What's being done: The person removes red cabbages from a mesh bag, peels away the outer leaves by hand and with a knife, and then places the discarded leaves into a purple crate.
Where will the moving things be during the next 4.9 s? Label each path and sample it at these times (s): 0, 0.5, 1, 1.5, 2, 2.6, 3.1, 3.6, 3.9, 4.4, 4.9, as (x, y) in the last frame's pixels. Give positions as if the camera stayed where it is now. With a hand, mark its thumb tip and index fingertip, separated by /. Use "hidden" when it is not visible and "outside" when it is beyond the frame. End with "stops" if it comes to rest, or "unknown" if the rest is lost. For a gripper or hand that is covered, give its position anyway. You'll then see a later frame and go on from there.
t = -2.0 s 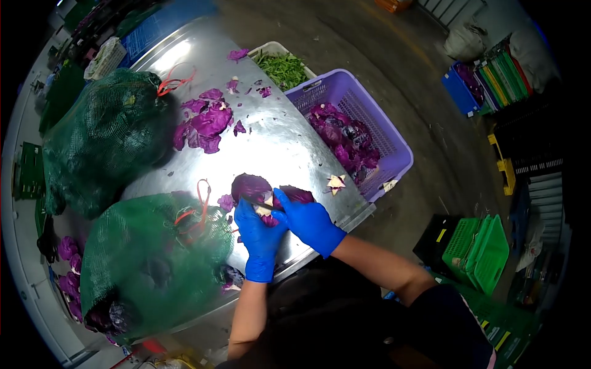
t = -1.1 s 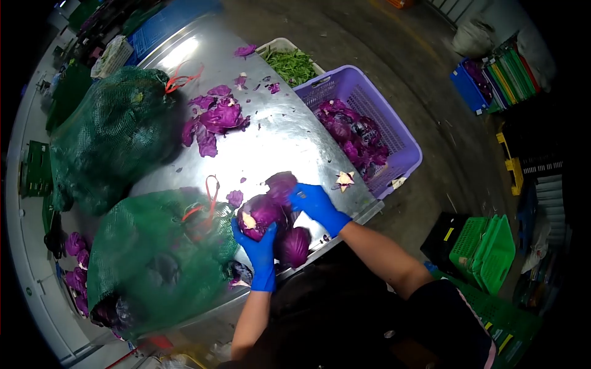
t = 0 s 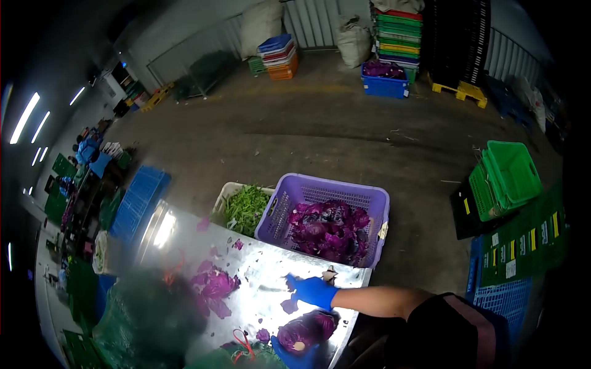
knife: hidden hidden hidden hidden (269, 312) (283, 292) (280, 311) (282, 323) (282, 323) (282, 322) (265, 301)
red cabbage: (295, 338) (298, 337) (296, 338) (295, 339) (295, 331) (294, 329) (289, 322) (281, 321) (290, 322) (286, 324) (294, 331)
left hand: (304, 321)/(263, 310) (317, 347)/(274, 341) (316, 345)/(273, 339) (316, 344)/(272, 343) (310, 336)/(277, 327) (309, 334)/(273, 326) (309, 321)/(270, 323) (302, 317)/(273, 320) (310, 321)/(275, 323) (305, 322)/(276, 321) (315, 332)/(275, 332)
right hand: (290, 301)/(290, 288) (296, 329)/(291, 321) (298, 326)/(295, 318) (299, 325)/(297, 319) (289, 323)/(282, 309) (295, 302)/(294, 292) (295, 320)/(289, 300) (297, 318)/(287, 304) (291, 293)/(290, 281) (296, 324)/(288, 305) (279, 304)/(286, 298)

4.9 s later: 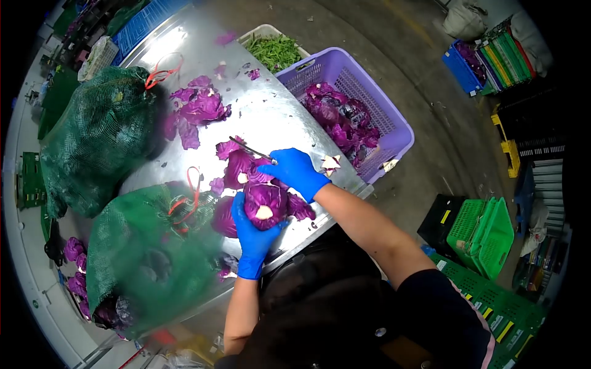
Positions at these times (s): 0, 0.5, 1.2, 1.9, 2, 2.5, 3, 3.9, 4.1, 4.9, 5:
knife: (251, 150) (262, 173) (280, 208) (288, 162) (280, 139) (261, 187) (270, 194) (222, 214) (231, 200) (270, 186) (272, 182)
red cabbage: (264, 206) (253, 217) (250, 216) (238, 225) (239, 227) (236, 224) (250, 224) (238, 225) (241, 227) (244, 214) (240, 219)
left hand: (286, 221)/(242, 195) (275, 236)/(231, 210) (270, 232)/(228, 208) (227, 240)/(220, 218) (227, 243)/(220, 218) (229, 242)/(215, 213) (250, 243)/(225, 211) (252, 230)/(219, 215) (244, 236)/(215, 219) (212, 222)/(228, 195) (210, 224)/(225, 198)
right hand: (265, 162)/(275, 159) (256, 199)/(250, 177) (274, 215)/(269, 194) (279, 166)/(278, 149) (280, 158)/(280, 139) (248, 203)/(250, 195) (274, 203)/(265, 187) (244, 223)/(246, 204) (247, 204)/(248, 194) (262, 201)/(252, 170) (260, 203)/(251, 182)

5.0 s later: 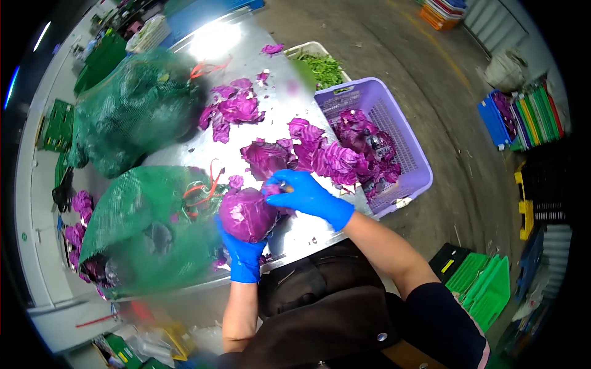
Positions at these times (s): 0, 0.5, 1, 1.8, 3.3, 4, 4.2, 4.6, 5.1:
knife: (284, 188) (191, 217) (224, 155) (187, 236) (266, 173) (283, 154) (275, 149) (161, 224) (200, 214)
red cabbage: (248, 215) (220, 231) (201, 223) (198, 237) (90, 223) stops
red cabbage with dark outer leaves: hidden (117, 272) (117, 272) (117, 272) (117, 272) (124, 262) (136, 243) (144, 213) (161, 202)
left hand: (220, 212)/(239, 193) (192, 228)/(208, 211) (180, 223)/(198, 209) (152, 237)/(166, 218) (81, 231)/(83, 219) (127, 263)/(116, 262) (121, 260)/(112, 258) (140, 238)/(128, 232) (140, 214)/(137, 206)
right hand: (269, 204)/(266, 184) (216, 232)/(206, 216) (227, 188)/(229, 168) (173, 246)/(177, 230) (264, 190)/(264, 186) (284, 172)/(284, 169) (271, 172)/(271, 169) (154, 226)/(155, 219) (147, 196)/(155, 186)

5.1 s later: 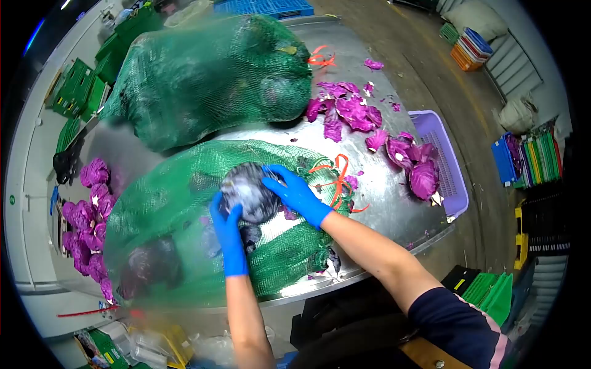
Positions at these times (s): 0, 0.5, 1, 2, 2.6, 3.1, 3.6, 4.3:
knife: (344, 211) (389, 202) (421, 195) (406, 203) (400, 200) hidden hidden (406, 177)
red cabbage with dark outer leaves: (249, 193) (339, 227) (405, 196) (408, 192) (403, 192) (390, 213) (372, 232) (400, 208)
left hand: (235, 205)/(221, 193) (323, 239)/(293, 213) (413, 211)/(394, 181) (414, 202)/(397, 176) (406, 196)/(392, 172) (392, 225)/(369, 203) (375, 242)/(348, 220) (408, 218)/(382, 193)
right hand: (265, 182)/(268, 171) (363, 224)/(354, 199) (422, 215)/(423, 205) (408, 212)/(407, 211) (404, 209)/(402, 208) (411, 218)/(404, 192) (403, 204)/(401, 201) (416, 199)/(415, 190)

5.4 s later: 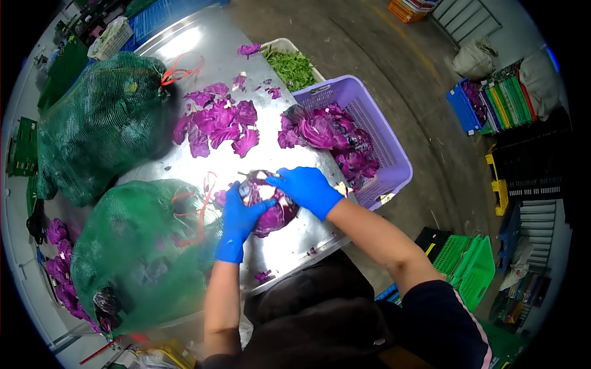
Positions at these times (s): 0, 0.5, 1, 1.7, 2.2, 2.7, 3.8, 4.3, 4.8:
knife: (257, 177) (288, 169) (283, 182) (276, 200) (313, 185) (279, 186) (275, 156) (266, 202) (310, 213)
red cabbage with dark outer leaves: (268, 203) (273, 214) (280, 205) (265, 222) (267, 219) (265, 213) (269, 216) (263, 209) (274, 211)
left hand: (270, 204)/(238, 182) (283, 226)/(238, 198) (297, 222)/(256, 195) (284, 238)/(241, 216) (275, 235)/(238, 208) (281, 223)/(239, 204) (282, 229)/(241, 202) (280, 222)/(243, 194) (282, 225)/(248, 192)
right hand: (274, 188)/(282, 177) (295, 183)/(305, 166) (291, 201)/(303, 180) (282, 221)/(303, 191) (317, 201)/(324, 196) (283, 207)/(290, 190) (276, 167)/(285, 162) (282, 215)/(278, 196) (302, 216)/(308, 207)

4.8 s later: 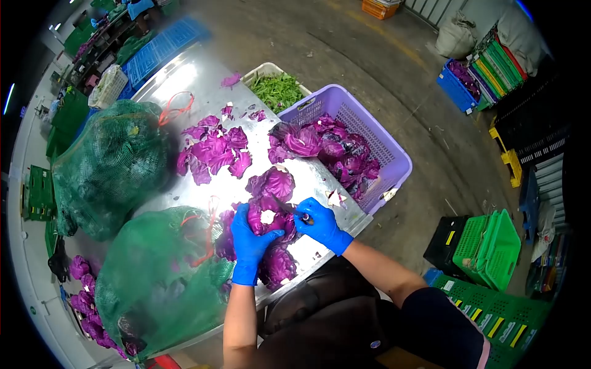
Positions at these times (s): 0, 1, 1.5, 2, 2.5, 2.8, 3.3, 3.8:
knife: (303, 217) (292, 206) (283, 209) (271, 213) (333, 222) (306, 221) (260, 219) (244, 207)
red cabbage with dark outer leaves: (270, 220) (255, 225) (226, 247) (250, 236) (251, 222) (270, 230) (261, 220) (257, 217)
bunch of loose cabbage leaves: (274, 198) (277, 211) (293, 169) (333, 149) stops
left hand: (279, 231)/(244, 206) (270, 236)/(235, 215) (205, 253)/(214, 233) (227, 234)/(246, 217) (235, 229)/(237, 216) (274, 247)/(254, 209) (280, 229)/(240, 209) (274, 219)/(250, 203)
right hand: (296, 220)/(300, 212) (287, 220)/(296, 207) (322, 159)/(328, 138) (265, 229)/(258, 216) (318, 201)/(316, 197) (285, 216)/(280, 192) (277, 228)/(277, 201) (265, 212)/(265, 194)

